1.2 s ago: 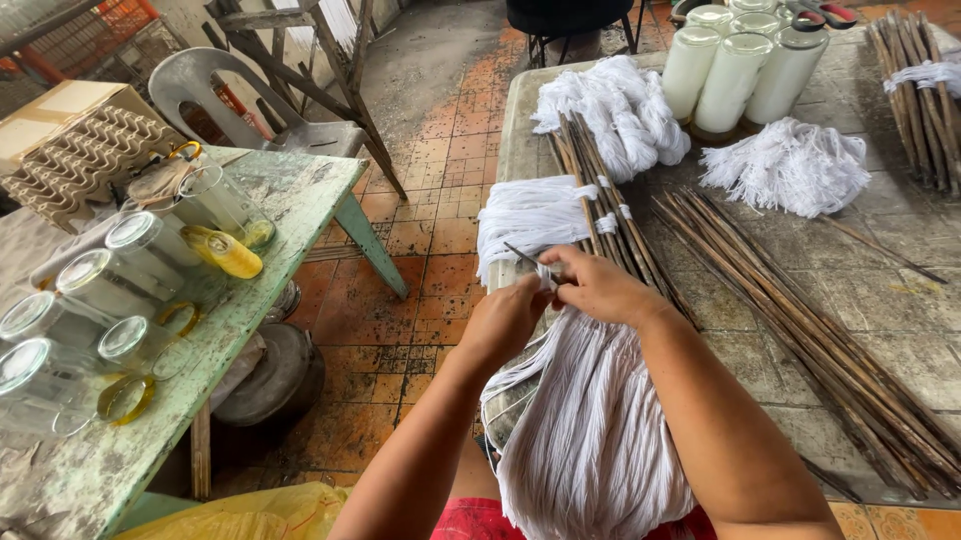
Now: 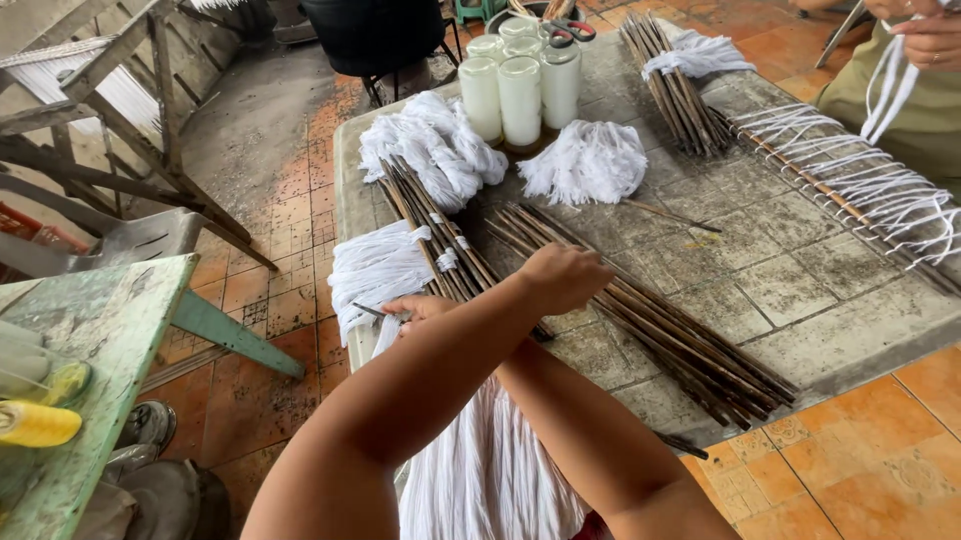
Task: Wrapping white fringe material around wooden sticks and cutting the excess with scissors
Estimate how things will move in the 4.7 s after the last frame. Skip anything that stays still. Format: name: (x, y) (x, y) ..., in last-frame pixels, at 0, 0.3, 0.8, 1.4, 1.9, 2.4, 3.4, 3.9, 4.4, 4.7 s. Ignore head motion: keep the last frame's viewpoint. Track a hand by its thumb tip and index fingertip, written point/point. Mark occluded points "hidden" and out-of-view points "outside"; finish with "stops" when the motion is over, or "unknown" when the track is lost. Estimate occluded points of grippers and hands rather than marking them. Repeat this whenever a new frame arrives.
rod draped with long white strings: (480, 457) (492, 464) (476, 451) (465, 454) (464, 457) (467, 448) (462, 460) (451, 476) (485, 476) (489, 474)
single thin wooden stick: hidden hidden (189, 211) (186, 312) (215, 306) (272, 367) (352, 381) (127, 299) (440, 284) (443, 302)
small hank of white strings: hidden hidden (365, 347) (327, 374) (326, 375) (331, 361) (323, 367) (97, 257) (349, 239) (355, 244)
left hand: (587, 300)/(593, 286) (616, 293)/(606, 296) (114, 173)/(97, 152) (155, 308)/(157, 304) (174, 303)/(176, 298) (251, 368)/(254, 363) (300, 472)/(320, 436) (143, 326)/(136, 304) (452, 282)/(443, 265) (483, 297)/(463, 257)
right hand: (400, 332)/(381, 308) (402, 328)/(383, 305) (386, 281)/(373, 306) (379, 263)/(361, 318) (375, 266)/(359, 324) (390, 251)/(370, 307) (368, 297)/(363, 308) (344, 379)/(314, 367) (385, 415)/(387, 422) (397, 413)/(400, 414)

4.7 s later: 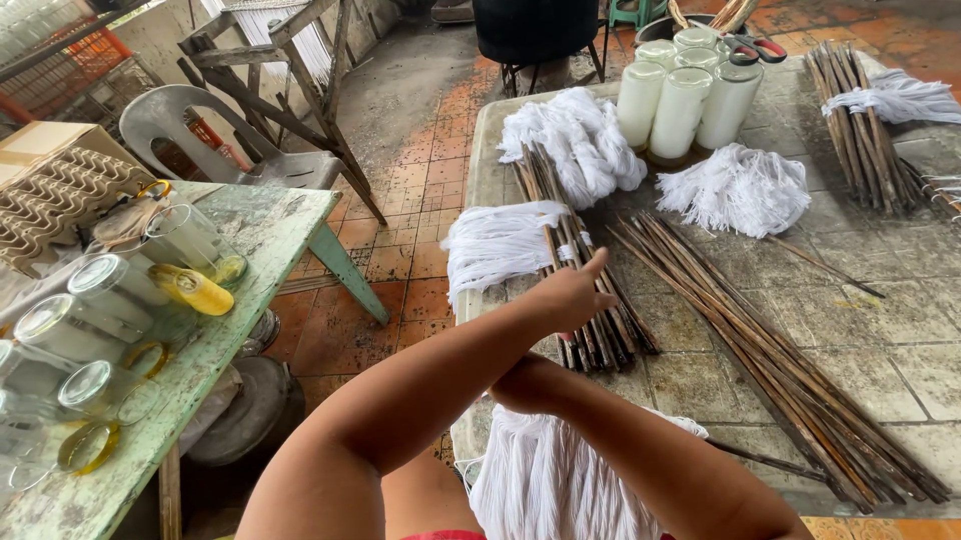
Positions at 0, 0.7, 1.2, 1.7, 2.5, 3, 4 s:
rod draped with long white strings: (563, 472) (544, 475) (537, 471) (475, 527) (425, 536) (593, 360) (629, 375)
left hand: (614, 300)/(601, 256) (424, 331)/(466, 333) (374, 349)/(404, 357) (275, 464)/(368, 427) (349, 505)/(391, 498) (442, 434)/(452, 344) (499, 403)/(500, 398)
right hand: (490, 385)/(491, 387) (468, 359)/(469, 350) (677, 520)/(683, 463) outside/(637, 538) outside/(531, 530) (743, 363)/(752, 367) (611, 364)/(616, 328)

